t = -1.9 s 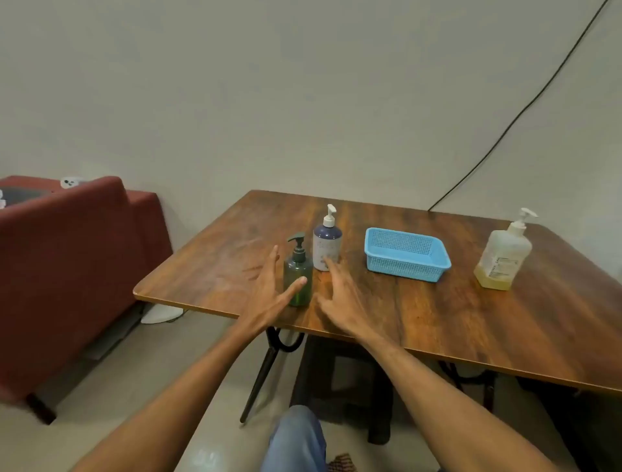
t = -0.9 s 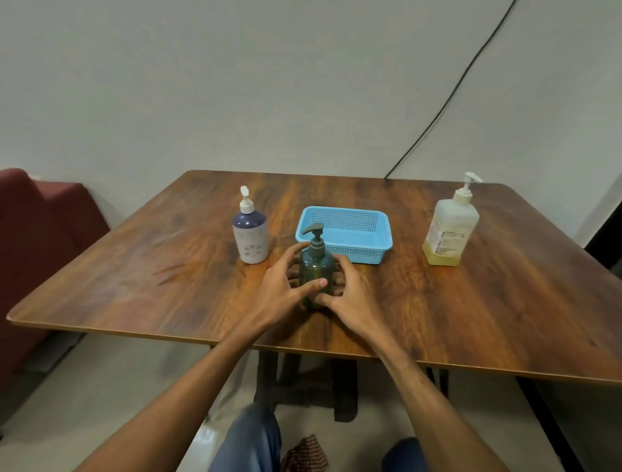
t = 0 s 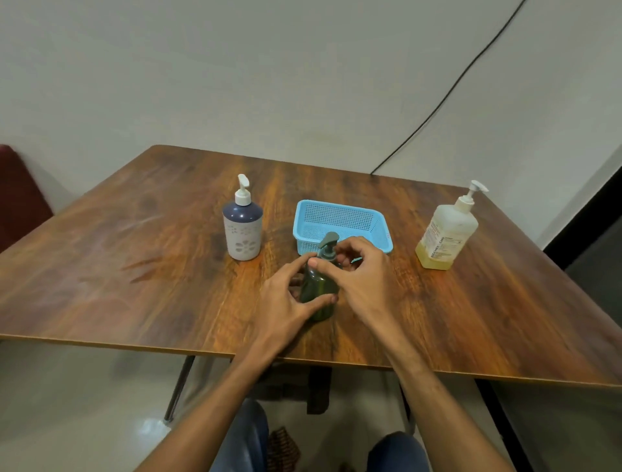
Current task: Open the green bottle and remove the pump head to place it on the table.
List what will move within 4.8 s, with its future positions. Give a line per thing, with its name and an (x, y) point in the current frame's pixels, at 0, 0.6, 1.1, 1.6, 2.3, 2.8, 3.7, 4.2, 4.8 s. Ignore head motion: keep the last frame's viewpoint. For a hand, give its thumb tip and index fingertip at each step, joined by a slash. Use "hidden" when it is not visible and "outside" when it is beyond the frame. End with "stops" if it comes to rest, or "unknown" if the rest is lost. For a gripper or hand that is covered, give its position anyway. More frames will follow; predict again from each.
green pump head with yellow tube: (327, 252) (323, 251) (324, 252) (326, 251) (325, 250) (324, 250) (324, 249) (303, 193) (248, 265)
left hand: (334, 295)/(314, 249) (328, 293)/(309, 248) (331, 297)/(308, 250) (333, 305)/(312, 249) (326, 260)/(322, 239) (328, 261)/(323, 238) (323, 260)/(323, 236) (317, 200)/(301, 181) (259, 272)/(249, 256)
right hand: (312, 259)/(330, 255) (311, 269)/(329, 236) (315, 264)/(334, 234) (318, 283)/(334, 246) (318, 288)/(330, 254) stops

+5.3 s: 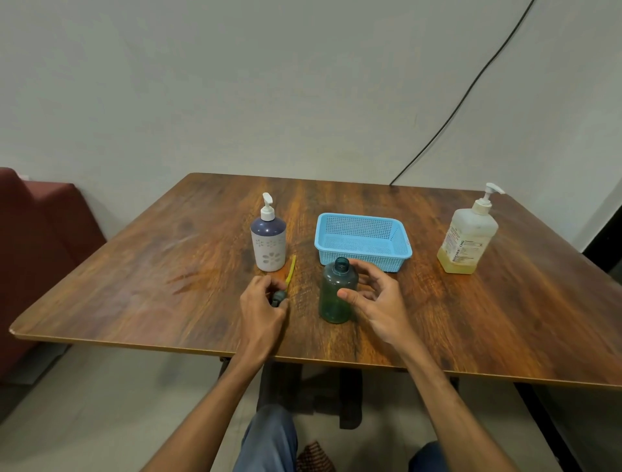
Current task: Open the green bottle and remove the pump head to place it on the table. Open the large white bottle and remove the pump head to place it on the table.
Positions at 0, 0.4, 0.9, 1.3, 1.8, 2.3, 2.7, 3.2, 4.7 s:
green pump head with yellow tube: (280, 295) (279, 294) (272, 291) (277, 291) (265, 293) stops
large white bottle: (467, 239) (467, 239) (467, 239) (467, 239) (467, 239) (470, 237) (466, 247) (440, 290) (436, 298)
white pump head: (483, 202) (483, 202) (483, 202) (483, 202) (483, 202) (485, 201) (482, 210) (456, 246) (453, 250)
left hand: (289, 301)/(286, 290) (292, 301)/(285, 288) (290, 300)/(278, 281) (298, 295)/(284, 274) (391, 244)/(388, 228) (444, 246)/(439, 227) (434, 246)/(432, 225) (415, 275)/(410, 251) (453, 300)/(431, 252)
right hand: (339, 292)/(350, 259) (338, 291)/(349, 259) (337, 295)/(354, 256) (368, 282)/(378, 254) (442, 256)/(455, 242) (446, 237)/(493, 219) (451, 242)/(480, 225) (417, 281)/(455, 260) (437, 258)/(455, 240)

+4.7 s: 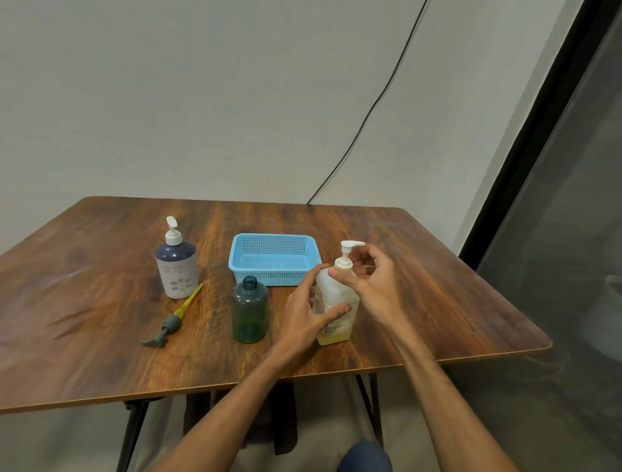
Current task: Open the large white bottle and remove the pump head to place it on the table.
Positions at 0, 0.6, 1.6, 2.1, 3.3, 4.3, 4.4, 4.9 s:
white pump head: (344, 260) (345, 260) (344, 259) (346, 257) (362, 236) (375, 263) (371, 282) (362, 315)
right hand: (333, 268)/(346, 251) (332, 268)/(343, 257) (328, 267)/(342, 258) (336, 265)/(345, 257) (352, 246)/(366, 224) (367, 267)/(378, 251) (361, 284)/(371, 273) (348, 316)/(360, 311)

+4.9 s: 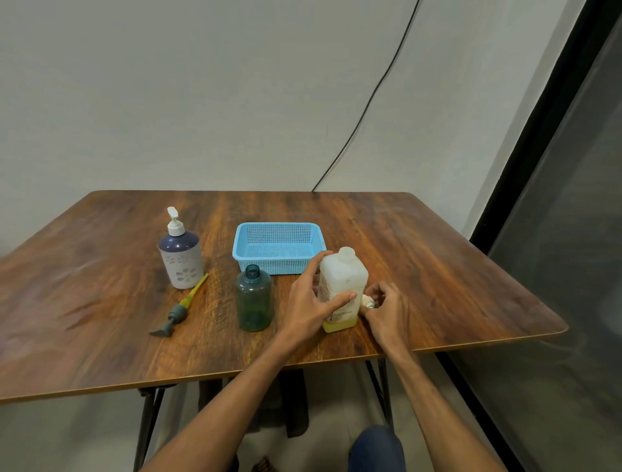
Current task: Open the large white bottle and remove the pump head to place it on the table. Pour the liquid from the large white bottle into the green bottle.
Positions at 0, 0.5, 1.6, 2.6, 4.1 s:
green bottle: (254, 300) (254, 300) (254, 294) (258, 287) (259, 288)
large white bottle: (342, 291) (342, 290) (315, 279) (305, 266) (308, 262)
white pump head: (367, 302) (367, 303) (369, 314) hidden hidden
left hand: (354, 293)/(332, 252) (358, 293)/(329, 247) (278, 307)/(243, 268) (273, 305)/(251, 259) (271, 306)/(248, 261)
right hand: (354, 303)/(366, 298) (352, 312)/(361, 271) (294, 299)/(319, 260) (312, 296)/(312, 245) (323, 290)/(313, 242)

